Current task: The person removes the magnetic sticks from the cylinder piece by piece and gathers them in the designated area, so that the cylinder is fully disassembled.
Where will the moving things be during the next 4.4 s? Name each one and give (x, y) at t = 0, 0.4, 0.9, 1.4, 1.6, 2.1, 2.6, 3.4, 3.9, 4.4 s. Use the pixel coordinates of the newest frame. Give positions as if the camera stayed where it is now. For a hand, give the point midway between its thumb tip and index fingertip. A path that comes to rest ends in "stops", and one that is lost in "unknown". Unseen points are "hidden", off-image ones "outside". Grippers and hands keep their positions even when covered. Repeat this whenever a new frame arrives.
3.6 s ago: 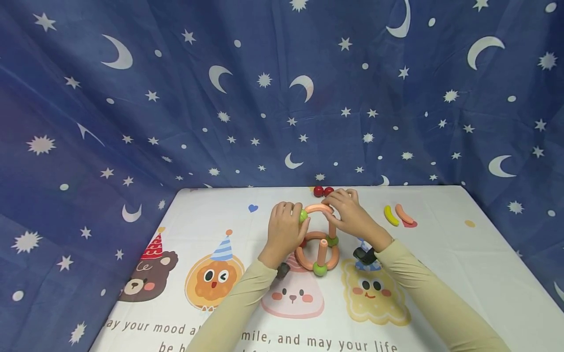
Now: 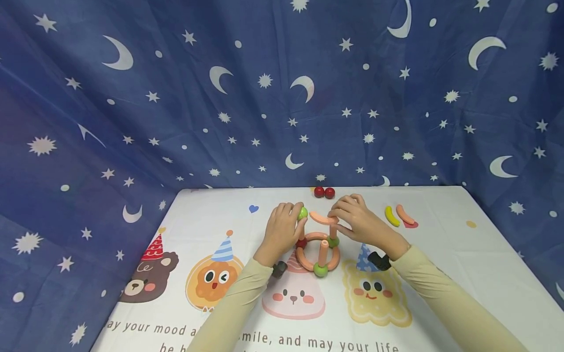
curved pink magnetic stick: (323, 219) (328, 219) (356, 212) (381, 207) (392, 207) (412, 208) (417, 210) (414, 212) (414, 212) hidden
right hand: (330, 223) (335, 224) (362, 217) (387, 213) (394, 212) (418, 214) (423, 216) (420, 219) (419, 216) (392, 201)

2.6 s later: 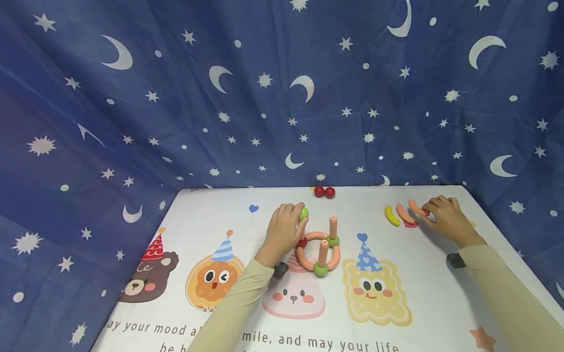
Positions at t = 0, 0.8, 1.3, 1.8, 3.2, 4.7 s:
right hand: (423, 215) (420, 219) (419, 216) (392, 200) (305, 215) (307, 218)

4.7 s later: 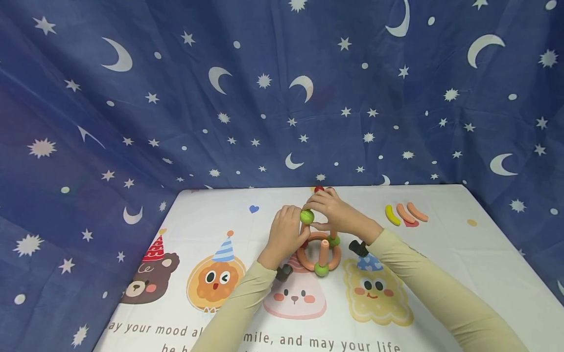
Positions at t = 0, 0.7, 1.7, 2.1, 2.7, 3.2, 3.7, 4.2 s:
green magnetic ball: (307, 217) (320, 211) (346, 216) (340, 223) (312, 198) stops
straight pink magnetic stick: (304, 230) (303, 228) (302, 228) (301, 228) (301, 227) (302, 227) (301, 228) (286, 232)
left hand: (303, 220) (301, 221) (300, 221) (300, 222) (300, 221) (300, 221) (300, 222) (278, 229)
right hand: (307, 218) (318, 213) (346, 219) (339, 225) (329, 211) (336, 212) (337, 226) (338, 236)

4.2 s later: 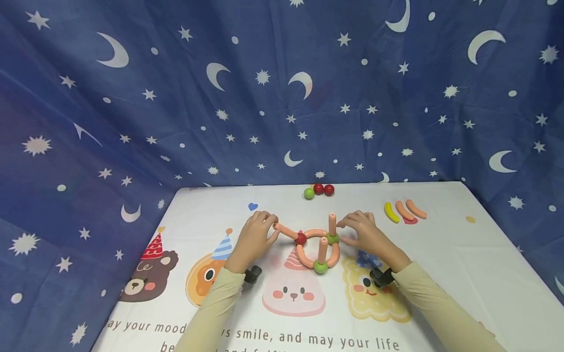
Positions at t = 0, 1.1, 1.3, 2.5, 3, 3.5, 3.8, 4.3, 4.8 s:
straight pink magnetic stick: (323, 250) (323, 250) (322, 251) (297, 259) (294, 255) (281, 240) (272, 232) (251, 218) (237, 211)
straight pink magnetic stick: (332, 224) (324, 226) (319, 234) (310, 236) stops
straight pink magnetic stick: (285, 231) (276, 240) stops
left hand: (277, 227) (317, 239) (322, 243) (283, 259) (280, 253) (268, 240) (257, 234) (237, 219) (226, 213)
right hand: (337, 234) (325, 233) (322, 234) (324, 239) (325, 239) (327, 240) stops

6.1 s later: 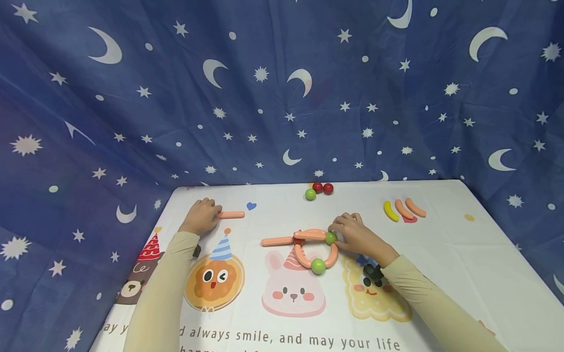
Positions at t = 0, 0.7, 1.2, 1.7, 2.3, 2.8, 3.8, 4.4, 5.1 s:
left hand: (219, 215) (257, 219) (298, 234) (302, 237) stops

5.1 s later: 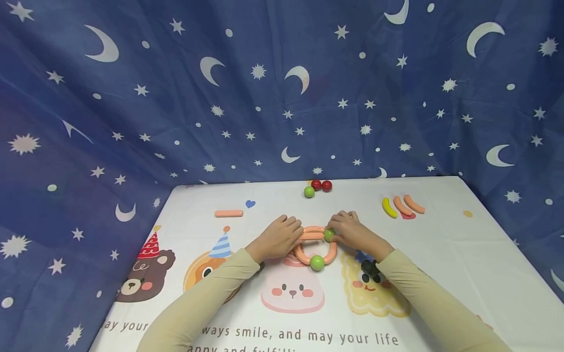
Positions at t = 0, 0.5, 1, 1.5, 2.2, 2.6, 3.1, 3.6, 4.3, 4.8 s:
straight pink magnetic stick: (310, 236) (310, 235) (306, 231) (288, 229) (244, 220) (232, 220) (228, 224) stops
left hand: (300, 236) (299, 234) (292, 230) (275, 227) (235, 220) (224, 223) (220, 223) stops

